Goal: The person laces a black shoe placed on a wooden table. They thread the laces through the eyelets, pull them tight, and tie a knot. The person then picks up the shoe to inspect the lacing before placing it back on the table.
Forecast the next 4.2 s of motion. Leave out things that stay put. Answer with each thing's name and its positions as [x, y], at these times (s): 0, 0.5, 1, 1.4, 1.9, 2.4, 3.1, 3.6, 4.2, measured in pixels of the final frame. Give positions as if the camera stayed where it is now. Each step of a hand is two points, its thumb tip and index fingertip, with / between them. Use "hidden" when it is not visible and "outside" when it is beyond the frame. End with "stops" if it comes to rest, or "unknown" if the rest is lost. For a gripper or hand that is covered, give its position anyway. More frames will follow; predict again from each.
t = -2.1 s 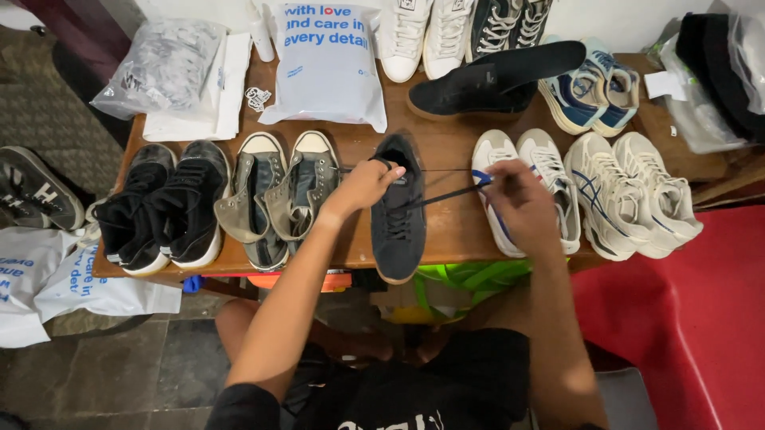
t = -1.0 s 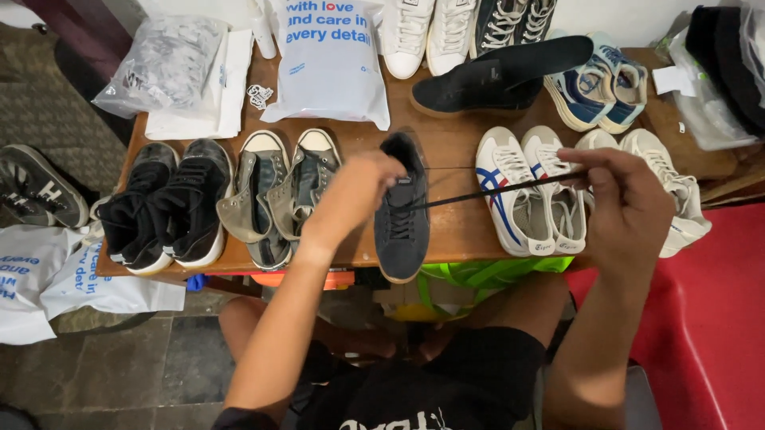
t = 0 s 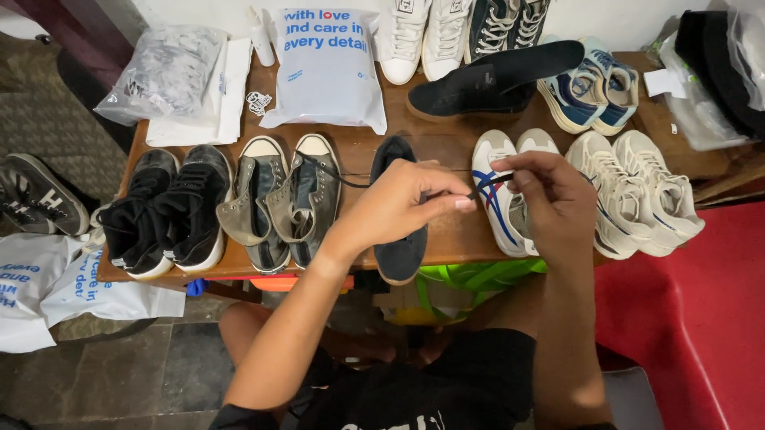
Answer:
black shoelace: [473, 193] [488, 179] [480, 175] [482, 174] [487, 171] [498, 167] [505, 181] [487, 182] [381, 231]
left hand: [472, 201]/[478, 206] [476, 181]/[483, 183] [510, 171]/[515, 166] [511, 161]/[517, 158] [519, 156]/[528, 150] [533, 151]/[540, 146] [518, 159]/[529, 145] [530, 184]/[531, 191] [366, 242]/[368, 238]
right hand: [520, 167]/[510, 165] [506, 185]/[497, 183] [474, 180]/[469, 166] [459, 189]/[458, 185] [467, 200]/[462, 205] [429, 201]/[430, 190] [541, 160]/[528, 170] [545, 176]/[526, 176] [398, 194]/[400, 176]

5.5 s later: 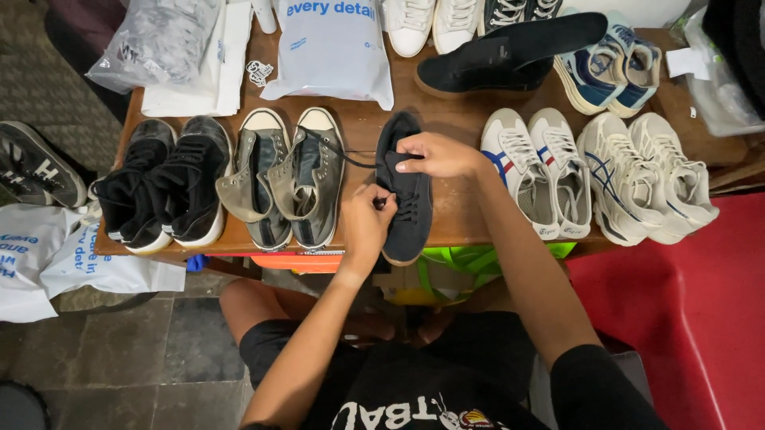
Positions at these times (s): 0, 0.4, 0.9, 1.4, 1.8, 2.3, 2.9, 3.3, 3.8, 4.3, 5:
black shoelace: [394, 203] [394, 203] [399, 203] [402, 202] [406, 203] [405, 200] [410, 200] [407, 201] [407, 201] [412, 193] [450, 185]
left hand: [394, 196]/[389, 201] [399, 195]/[397, 195] [401, 194]/[402, 192] [402, 192]/[400, 188] [403, 190]/[399, 186] [400, 189]/[402, 186] [404, 191]/[403, 190] [404, 193]/[404, 189] [404, 193]/[403, 190] [393, 191]/[392, 190] [401, 201]/[412, 181]
right hand: [398, 167]/[402, 165] [400, 167]/[404, 165] [401, 166]/[403, 164] [402, 158]/[404, 140] [420, 191]/[419, 188] [418, 196]/[415, 190] [422, 194]/[415, 190] [418, 194]/[418, 191] [415, 193]/[416, 193] [440, 188]/[443, 192] [579, 176]/[573, 172]

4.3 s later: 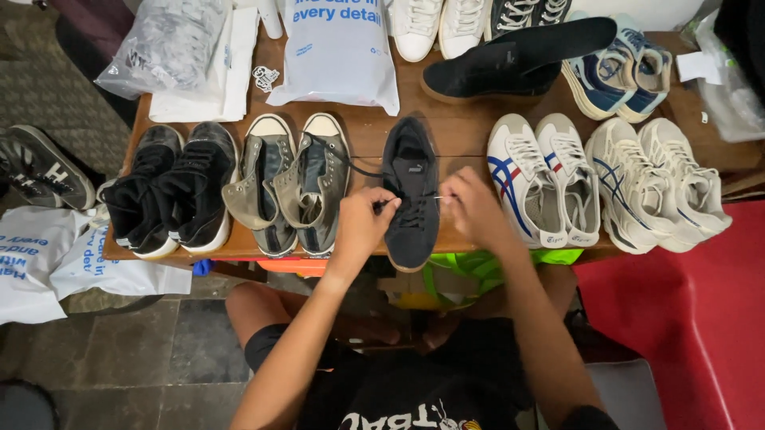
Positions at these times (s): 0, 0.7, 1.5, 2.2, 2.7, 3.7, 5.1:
black shoelace: [416, 202] [455, 194] [469, 187] [472, 187] [489, 194] [434, 201] [426, 198]
left hand: [398, 200]/[396, 199] [405, 210]/[416, 190] [417, 170]/[422, 167] [436, 198]/[440, 192] [482, 203]/[485, 199] [420, 190]/[423, 189] [420, 191]/[413, 195]
right hand: [445, 197]/[447, 201] [586, 186]/[580, 182] [618, 155]/[628, 157] [633, 141]/[648, 141] [599, 152]/[593, 142] [451, 192]/[454, 187] [429, 194]/[430, 193]

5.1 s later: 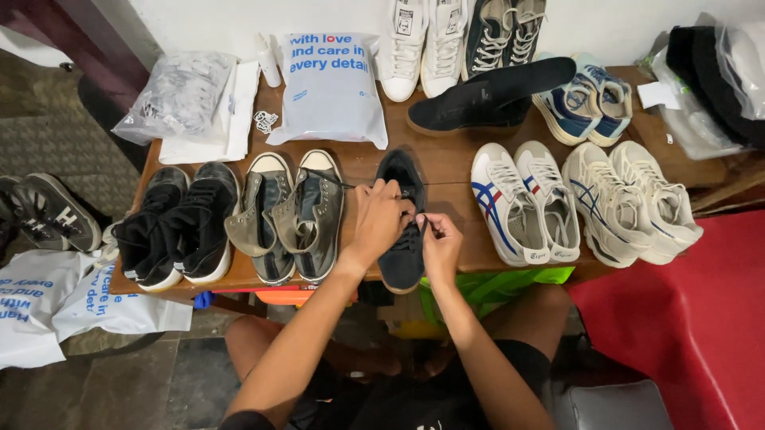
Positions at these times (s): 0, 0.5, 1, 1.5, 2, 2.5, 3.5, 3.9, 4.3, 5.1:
black shoelace: [415, 221] [432, 215] [439, 214] [416, 213] [406, 211] [376, 187] [402, 201] [398, 206] [385, 211] [398, 209]
left hand: [409, 215]/[403, 218] [403, 217]/[404, 216] [401, 206]/[405, 217] [409, 207]/[407, 215] [389, 190]/[387, 192] [275, 128]/[288, 128] [411, 200]/[410, 193] [399, 195]/[405, 190] [404, 190]/[409, 189] [376, 180]/[388, 171]
right hand: [417, 216]/[418, 216] [455, 211]/[453, 209] [484, 204]/[478, 199] [423, 202]/[411, 200] [415, 199]/[421, 208] [438, 203]/[417, 212] [407, 198]/[417, 195] [409, 205]/[414, 196] [392, 215]/[397, 215] [410, 212]/[405, 197]

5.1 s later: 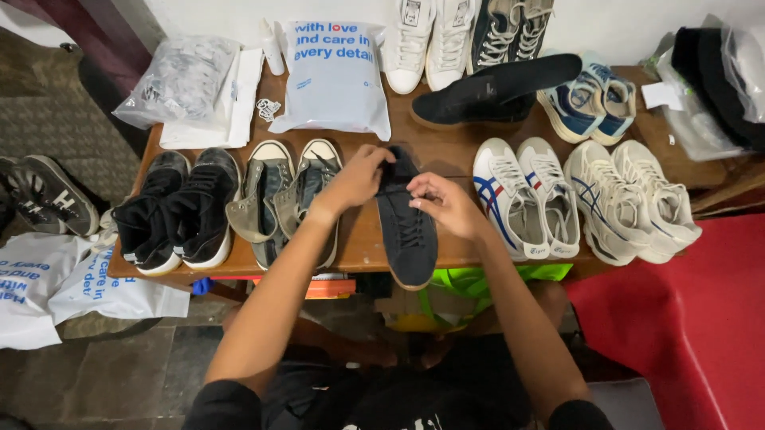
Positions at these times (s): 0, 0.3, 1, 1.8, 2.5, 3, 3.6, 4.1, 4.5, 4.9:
black shoelace: [402, 199] [404, 197] [401, 223] [388, 213] [390, 225] [393, 228] [393, 229] [392, 224] [393, 221] [383, 212]
left hand: [381, 169]/[393, 161] [379, 200]/[378, 188] [380, 263]/[383, 255] [381, 218]/[386, 217] [342, 226]/[352, 219] [379, 220]/[385, 227] [380, 213]/[385, 222] [385, 209]/[387, 216] [382, 203]/[388, 216] [344, 207]/[358, 199]
right hand: [414, 202]/[409, 187] [419, 200]/[413, 185] [433, 208]/[430, 198] [369, 205]/[359, 202] [405, 199]/[400, 202] [400, 204]/[398, 206] [399, 205]/[397, 207] [395, 204]/[393, 203] [394, 204]/[397, 205] [398, 195]/[410, 207]

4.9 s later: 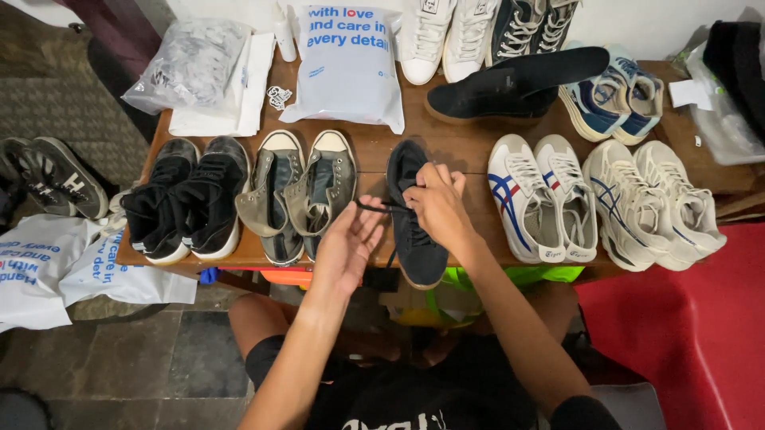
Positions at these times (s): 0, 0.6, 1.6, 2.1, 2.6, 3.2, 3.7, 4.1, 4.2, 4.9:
black shoelace: [394, 211] [409, 222] [441, 196] [419, 203] [422, 208] [431, 200] [401, 202] [405, 204] [415, 206] [427, 206]
left hand: [355, 205]/[369, 197] [385, 231]/[396, 213] [401, 199]/[399, 201] [413, 182]/[414, 182] [414, 184]/[418, 185] [436, 209]/[445, 188] [378, 156]/[386, 173] [344, 151]/[355, 171] [337, 153]/[348, 175] [320, 197]/[339, 202]
right hand: [410, 194]/[422, 206] [411, 203]/[416, 210] [530, 174]/[533, 178] [431, 203]/[429, 193] [433, 199]/[437, 199] [444, 194]/[438, 184] [413, 223]/[404, 213] [445, 217]/[431, 211] [463, 206]/[453, 202] [569, 184]/[571, 179]

